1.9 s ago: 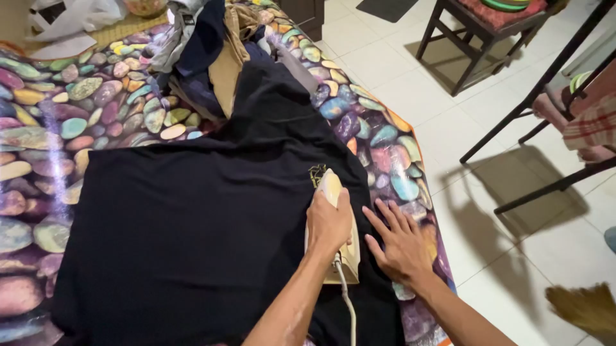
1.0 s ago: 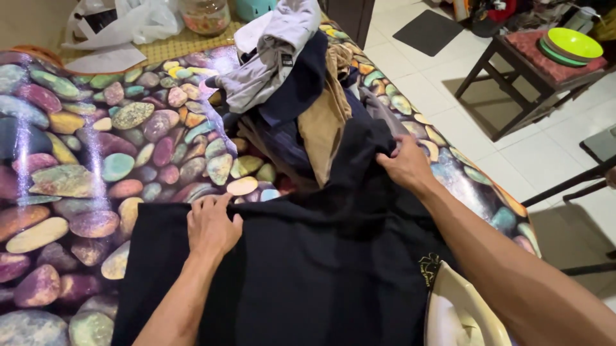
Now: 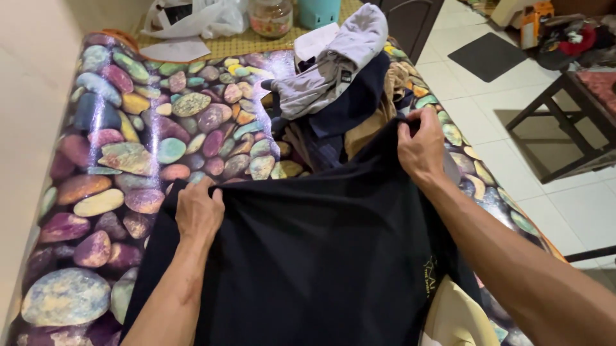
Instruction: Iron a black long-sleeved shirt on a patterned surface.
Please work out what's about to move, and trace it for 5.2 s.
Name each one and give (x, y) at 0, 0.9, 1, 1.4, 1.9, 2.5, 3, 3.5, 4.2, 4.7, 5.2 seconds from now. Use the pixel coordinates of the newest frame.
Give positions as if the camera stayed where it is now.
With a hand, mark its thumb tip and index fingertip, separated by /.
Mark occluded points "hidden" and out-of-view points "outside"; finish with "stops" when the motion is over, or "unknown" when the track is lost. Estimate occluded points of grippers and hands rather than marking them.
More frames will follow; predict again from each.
cream clothes iron: (460, 322) (460, 322) (447, 343) (455, 342) outside (487, 341) outside outside outside outside outside
black shirt with gold logo: (313, 274) (297, 338) stops
left hand: (220, 190)/(212, 185) (275, 286)/(248, 261) (283, 290)/(255, 265) outside/(389, 320) outside/(392, 323) outside/(395, 325) outside/(399, 335) outside/(403, 337) outside outside outside
right hand: (402, 121)/(412, 118) (448, 301)/(475, 281) (451, 310)/(487, 291) (465, 324)/outside (493, 343)/outside (508, 323)/outside outside outside outside outside outside

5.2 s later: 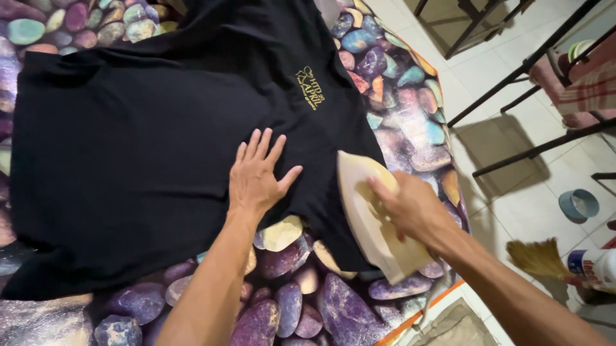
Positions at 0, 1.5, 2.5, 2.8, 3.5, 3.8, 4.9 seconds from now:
cream clothes iron: (382, 219) (357, 180) (354, 182) (316, 170) (285, 187) (262, 185) (150, 234)
left hand: (298, 168)/(281, 135) (293, 162)/(285, 133) (321, 142)/(328, 164) (324, 129)/(318, 145) (285, 125)/(294, 158) (280, 131)/(279, 160) (200, 212)/(163, 234)
right hand: (368, 178)/(383, 202) (343, 138)/(358, 162) (341, 137)/(351, 170) (342, 140)/(332, 163) (364, 228)/(371, 210) (316, 181)/(325, 151) (322, 176)/(317, 144)

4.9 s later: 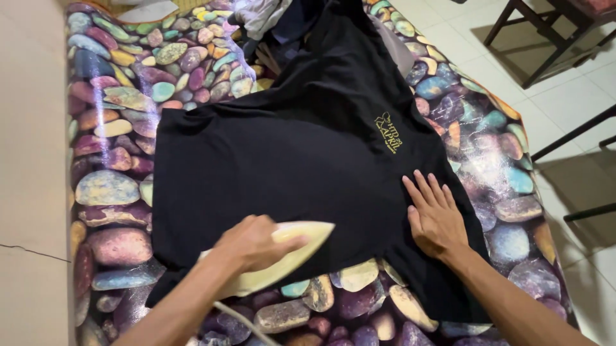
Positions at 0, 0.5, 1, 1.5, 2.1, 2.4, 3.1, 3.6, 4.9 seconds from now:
cream clothes iron: (265, 257) (309, 248) (241, 258) (242, 261) (267, 249) (238, 259) (230, 251) (263, 240) (295, 251)
left hand: (307, 239)/(272, 257) (353, 225)/(312, 243) (276, 242)/(249, 245) (279, 250)/(247, 264) (298, 237)/(264, 241) (264, 240)/(225, 254) (256, 231)/(221, 242) (292, 218)/(255, 221) (329, 236)/(286, 242)

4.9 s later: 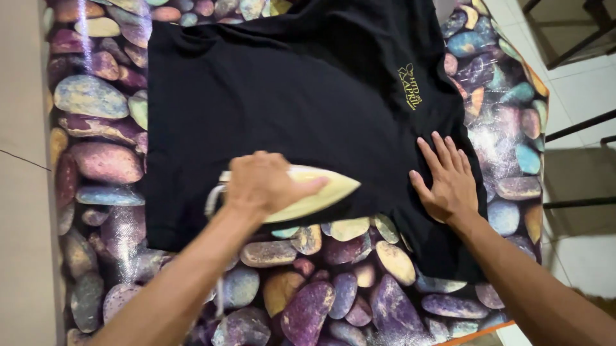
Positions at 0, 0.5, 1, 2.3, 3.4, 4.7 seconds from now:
cream clothes iron: (289, 192) (300, 181) (229, 188) (319, 157) (253, 168) (290, 140)
left hand: (328, 184)/(281, 182) (336, 173)/(287, 180) (257, 175)/(224, 175) (356, 144)/(313, 150) (282, 155)/(244, 162) (324, 125)/(287, 126)
right hand: (413, 174)/(422, 139) (412, 174)/(423, 138) (414, 176)/(426, 140) (420, 175)/(424, 142) (411, 181)/(425, 142) (360, 183)/(389, 125)

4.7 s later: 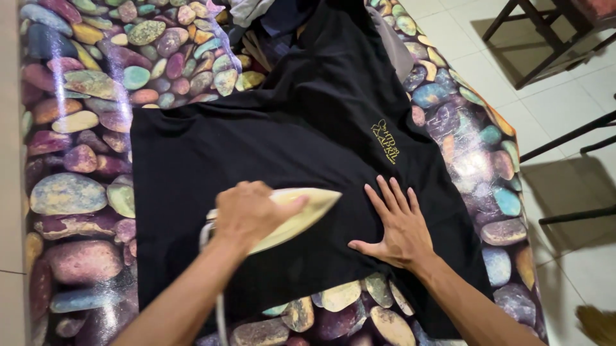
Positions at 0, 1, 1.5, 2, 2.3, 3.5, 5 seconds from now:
cream clothes iron: (274, 218) (216, 219) (289, 185) (239, 196) (271, 190) (209, 197) (221, 168)
left hand: (306, 200)/(270, 201) (246, 197)/(214, 206) (321, 167)/(283, 171) (264, 177)/(233, 186) (300, 168)/(262, 173) (234, 173)/(201, 192) (244, 145)/(213, 164)
right hand: (351, 245)/(370, 184) (350, 245)/(370, 185) (351, 244)/(370, 182) (351, 242)/(368, 181) (358, 222)/(370, 179) (366, 175)/(378, 142) (365, 177)/(378, 143)

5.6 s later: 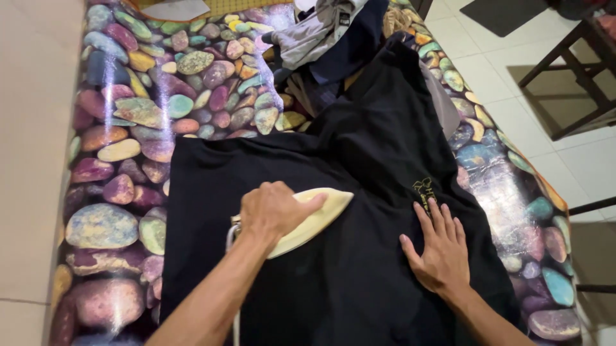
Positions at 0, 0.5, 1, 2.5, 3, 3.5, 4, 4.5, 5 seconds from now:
cream clothes iron: (292, 220) (281, 217) (237, 223) (316, 242) (378, 246) (387, 236) (374, 204) (391, 223) (396, 234)
left hand: (324, 195)/(283, 202) (310, 190)/(271, 200) (265, 197)/(224, 211) (291, 197)/(299, 223) (238, 253)/(215, 225) (294, 228)/(267, 196) (293, 230)/(266, 197) (292, 228)/(266, 193) (275, 230)/(247, 195)
right hand: (404, 238)/(419, 203) (403, 238)/(418, 203) (403, 237)/(419, 203) (309, 222)/(308, 234) (363, 201)/(365, 228) (381, 193)/(383, 222) (363, 163)/(374, 189) (378, 182)/(393, 210) (383, 189)/(393, 206)

